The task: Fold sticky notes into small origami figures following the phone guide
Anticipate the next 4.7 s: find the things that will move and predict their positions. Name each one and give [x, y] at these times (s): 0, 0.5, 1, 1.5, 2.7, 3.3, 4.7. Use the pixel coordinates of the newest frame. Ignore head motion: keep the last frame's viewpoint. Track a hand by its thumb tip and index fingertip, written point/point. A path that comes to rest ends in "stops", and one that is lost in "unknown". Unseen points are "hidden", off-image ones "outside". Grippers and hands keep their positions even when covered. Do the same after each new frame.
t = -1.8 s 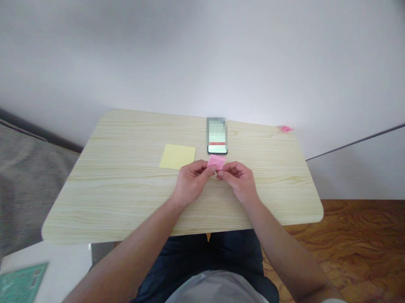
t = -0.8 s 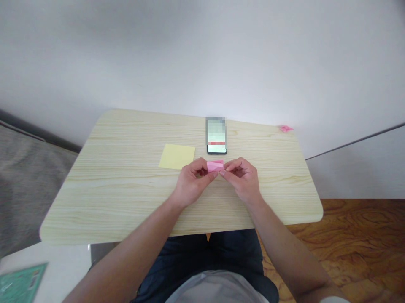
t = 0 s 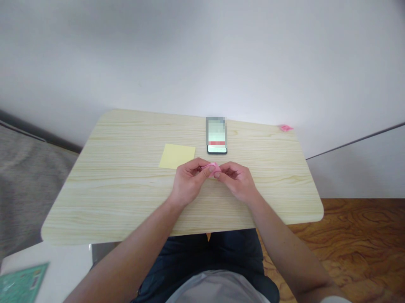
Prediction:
pink folded sticky note: [214, 167] [215, 168] [219, 166] [221, 165] [216, 172] [222, 171] [218, 198]
left hand: [216, 169]/[215, 170] [216, 170]/[216, 169] [221, 173]/[218, 176] [218, 171]/[215, 170] [210, 164]/[209, 171] [219, 171]/[218, 173] [213, 207]/[219, 201]
right hand: [215, 174]/[215, 173] [216, 174]/[217, 175] [222, 168]/[219, 166] [226, 161]/[224, 166] [219, 174]/[219, 183] [223, 174]/[223, 176] [225, 207]/[220, 204]

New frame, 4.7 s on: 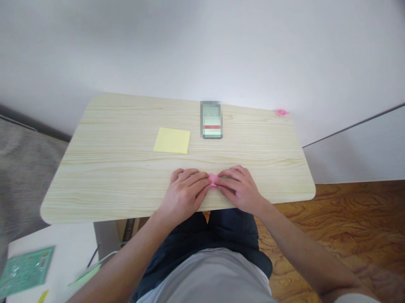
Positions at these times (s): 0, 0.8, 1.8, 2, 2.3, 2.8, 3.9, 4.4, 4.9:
pink folded sticky note: [213, 179] [211, 179] [209, 181] [208, 181] [209, 182] [210, 201] [214, 142] stops
left hand: [208, 187]/[214, 182] [206, 183]/[207, 183] [207, 178]/[202, 183] [205, 179]/[204, 176] [204, 180]/[208, 177] [205, 208]/[209, 197] [214, 140]/[213, 140] [207, 136]/[206, 135] [208, 139]/[210, 139]
right hand: [220, 188]/[215, 185] [217, 181]/[217, 180] [211, 175]/[218, 180] [211, 177]/[218, 179] [215, 178]/[214, 177] [215, 208]/[209, 195] [216, 141]/[216, 140] [214, 136]/[215, 135] [217, 139]/[216, 138]

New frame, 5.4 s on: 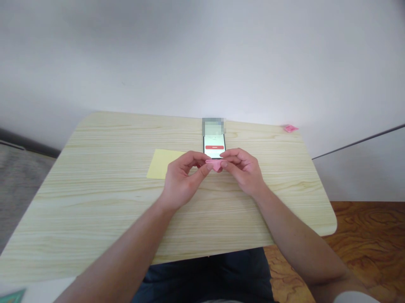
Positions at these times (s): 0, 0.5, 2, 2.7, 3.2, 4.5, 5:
left hand: [214, 167]/[210, 162] [217, 169]/[215, 165] [216, 168]/[214, 165] [211, 169]/[213, 166] [213, 169]/[219, 164] [217, 164]/[220, 160] [216, 171]/[216, 166]
right hand: [223, 163]/[222, 156] [220, 168]/[219, 165] [222, 167]/[219, 169] [221, 168]/[222, 166] [229, 158]/[222, 170] [217, 167]/[222, 168] [217, 170]/[219, 163]

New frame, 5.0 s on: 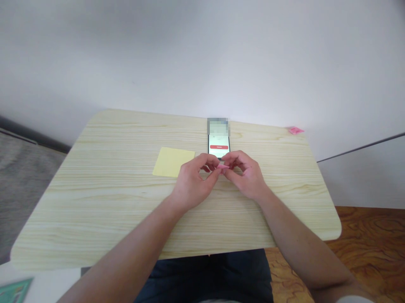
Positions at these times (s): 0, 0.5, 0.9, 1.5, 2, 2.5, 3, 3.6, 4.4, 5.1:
left hand: [221, 170]/[221, 165] [217, 172]/[221, 170] [218, 173]/[220, 172] [216, 173]/[219, 174] [215, 171]/[219, 173] [214, 171]/[217, 173] [216, 173]/[218, 174] [215, 174]/[217, 175] [214, 173]/[216, 173] [216, 169]/[219, 162]
right hand: [222, 169]/[223, 162] [222, 173]/[222, 173] [222, 173]/[223, 175] [224, 177]/[225, 176] [224, 180]/[226, 179] [223, 182]/[226, 180] [222, 174]/[223, 173] [220, 174]/[222, 175] [219, 174]/[222, 175] [221, 168]/[219, 170]

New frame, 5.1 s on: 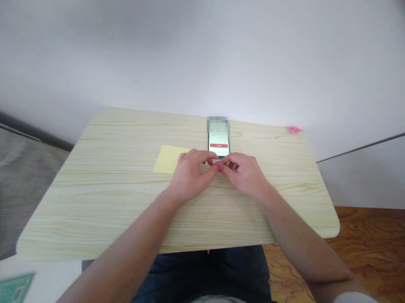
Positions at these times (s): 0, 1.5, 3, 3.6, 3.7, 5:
left hand: [216, 166]/[218, 160] [217, 162]/[218, 165] [221, 167]/[216, 168] [220, 167]/[216, 169] [220, 167]/[216, 169] [215, 161]/[214, 155]
right hand: [220, 165]/[219, 167] [226, 170]/[224, 168] [224, 170]/[229, 167] [223, 170]/[226, 162] [223, 170]/[224, 160] [227, 164]/[222, 162]

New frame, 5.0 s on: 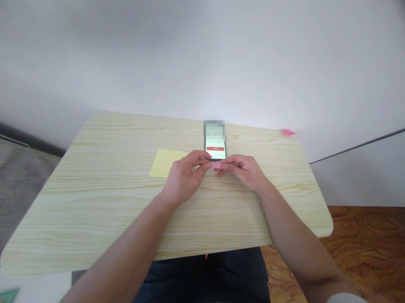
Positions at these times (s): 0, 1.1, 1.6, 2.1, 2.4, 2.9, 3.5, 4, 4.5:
left hand: [211, 164]/[210, 158] [206, 159]/[205, 158] [208, 161]/[207, 160] [213, 167]/[213, 164] [216, 168]/[216, 165] [216, 168]/[217, 167] [213, 168]/[215, 169] stops
right hand: [223, 168]/[218, 165] [226, 163]/[227, 164] [226, 163]/[228, 161] [221, 169]/[222, 163] [220, 171]/[220, 167] stops

